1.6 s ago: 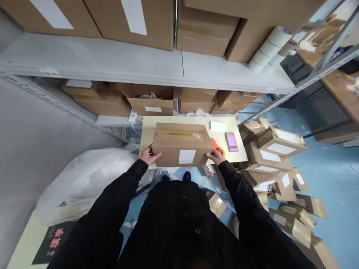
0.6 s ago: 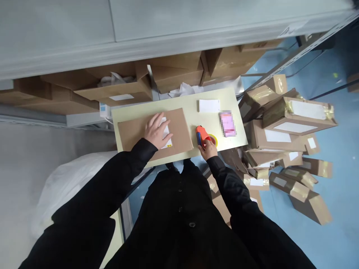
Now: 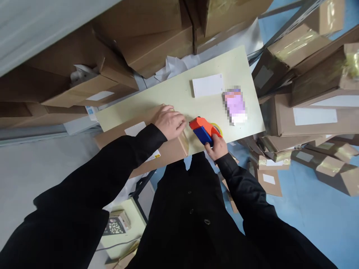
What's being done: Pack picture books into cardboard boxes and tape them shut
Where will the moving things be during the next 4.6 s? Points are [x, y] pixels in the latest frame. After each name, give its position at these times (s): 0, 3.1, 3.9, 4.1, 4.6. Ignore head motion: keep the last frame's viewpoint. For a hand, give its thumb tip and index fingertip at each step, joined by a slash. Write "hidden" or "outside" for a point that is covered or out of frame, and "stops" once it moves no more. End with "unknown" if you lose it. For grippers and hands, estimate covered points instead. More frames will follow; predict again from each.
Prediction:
brown cardboard box with white labels: [147, 143] [151, 130] [156, 142] stops
orange and blue tape dispenser: [205, 131] [193, 118] [200, 138] [200, 143] [205, 174]
left hand: [184, 124]/[186, 122] [177, 118]/[181, 100] [173, 129]/[168, 116] [174, 129]/[167, 116] [173, 127]/[163, 115]
right hand: [206, 144]/[207, 137] [198, 101]/[191, 106] [197, 121]/[194, 128] [200, 127]/[197, 132] [208, 162]/[203, 166]

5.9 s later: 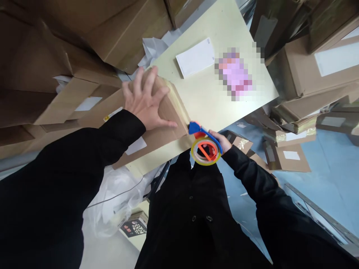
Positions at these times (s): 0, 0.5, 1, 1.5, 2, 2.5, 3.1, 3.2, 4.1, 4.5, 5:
brown cardboard box with white labels: hidden [148, 119] [151, 122] [175, 147] [165, 149] [46, 210] hidden hidden hidden outside outside
orange and blue tape dispenser: [204, 144] [200, 99] [202, 139] [205, 124] [230, 157] [191, 121] [210, 153] [209, 144] [225, 112] hidden hidden
left hand: [175, 124]/[169, 88] [176, 83]/[167, 70] [174, 83]/[158, 77] [183, 111]/[175, 102] [168, 103]/[152, 100] [156, 164]/[158, 122] [177, 143]/[152, 101] [182, 128]/[146, 91] [156, 131]/[124, 106] [154, 159]/[121, 123] [138, 165]/[93, 145]
right hand: [208, 130]/[202, 135] [209, 85]/[198, 96] [207, 126]/[203, 130] [203, 106]/[201, 115] [229, 140]/[221, 142] [191, 109]/[187, 117] [208, 137]/[203, 145] [210, 130]/[203, 138] [231, 101]/[232, 108] unknown

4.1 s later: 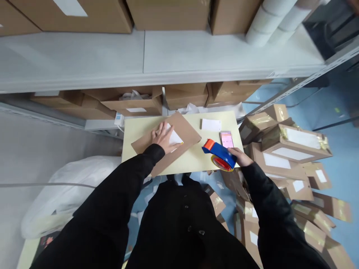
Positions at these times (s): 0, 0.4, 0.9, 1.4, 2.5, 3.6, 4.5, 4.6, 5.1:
orange and blue tape dispenser: [220, 155] [223, 60] [207, 45] [211, 48] stops
left hand: [181, 146]/[173, 126] [166, 163]/[163, 132] [150, 162]/[138, 134] [144, 175]/[143, 157] [144, 148]/[137, 139] [184, 149]/[177, 135] [199, 110]/[202, 106] [205, 114]/[208, 105] [207, 111]/[203, 114]
right hand: [225, 150]/[223, 154] [222, 87]/[227, 63] [214, 65]/[224, 32] [190, 162]/[190, 155] [194, 142]/[196, 136] [213, 137]/[208, 135] [212, 121]/[210, 123] [210, 122]/[209, 124] [213, 118]/[211, 121]

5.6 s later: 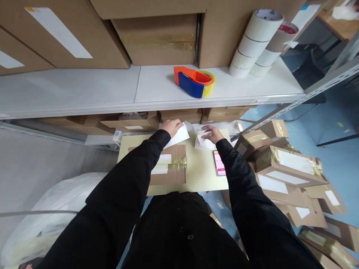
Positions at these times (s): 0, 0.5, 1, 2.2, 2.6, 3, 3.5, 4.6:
white shipping label: [178, 135] [174, 146] [149, 188] [95, 238] [101, 236] [92, 223] [101, 229] [98, 223]
left hand: [182, 124]/[180, 127] [167, 158]/[166, 154] [125, 204]/[135, 198] [95, 250]/[106, 245] [101, 245]/[110, 244] [98, 246]/[107, 246] [104, 245]/[110, 245] [105, 245]/[111, 247]
right hand: [200, 138]/[201, 129] [186, 146]/[189, 137] [146, 214]/[132, 207] [97, 253]/[97, 238] [103, 250]/[104, 236] [98, 254]/[97, 242] [108, 248]/[103, 234] [108, 250]/[106, 240]

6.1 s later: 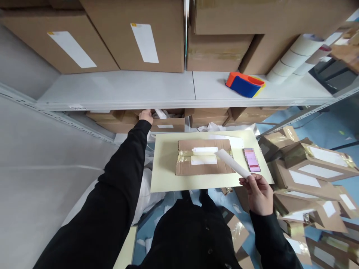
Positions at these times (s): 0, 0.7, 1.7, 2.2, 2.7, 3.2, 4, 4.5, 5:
brown cardboard box with white labels: [205, 157] [205, 157] [205, 157] [205, 157] [205, 157] [205, 157] [209, 166] [282, 215] [338, 262]
white shipping label: [232, 163] [212, 175] [206, 155] [205, 154] [205, 152] [204, 155] [211, 165] [285, 213] [342, 263]
left hand: [156, 117]/[155, 115] [195, 167]/[189, 159] [195, 152]/[187, 147] [194, 153]/[188, 147] [207, 163]/[208, 150] [194, 162]/[187, 147] [185, 159]/[182, 158] [252, 192]/[244, 177] [320, 229]/[310, 202]
right hand: [250, 177]/[249, 178] [237, 194]/[232, 194] [220, 152]/[220, 155] [217, 153]/[216, 154] [206, 161]/[208, 148] [213, 162]/[217, 149] [241, 171]/[241, 169] outside/[337, 247] outside

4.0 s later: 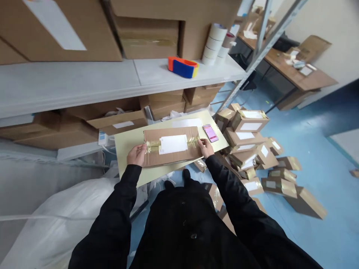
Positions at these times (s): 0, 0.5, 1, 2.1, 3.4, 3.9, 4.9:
brown cardboard box with white labels: [172, 146] [227, 161] [259, 175] hidden hidden hidden hidden
white shipping label: [173, 144] [231, 159] [264, 175] hidden hidden hidden hidden
black crossword picture book: hidden hidden hidden hidden hidden outside [160, 155]
left hand: [146, 145]/[144, 146] [207, 152]/[202, 145] [250, 160]/[244, 146] [159, 152]/[153, 146] unknown
right hand: [197, 140]/[199, 140] [269, 163]/[259, 166] [291, 196]/[287, 193] [187, 142]/[185, 137] outside outside [163, 137]/[163, 137]

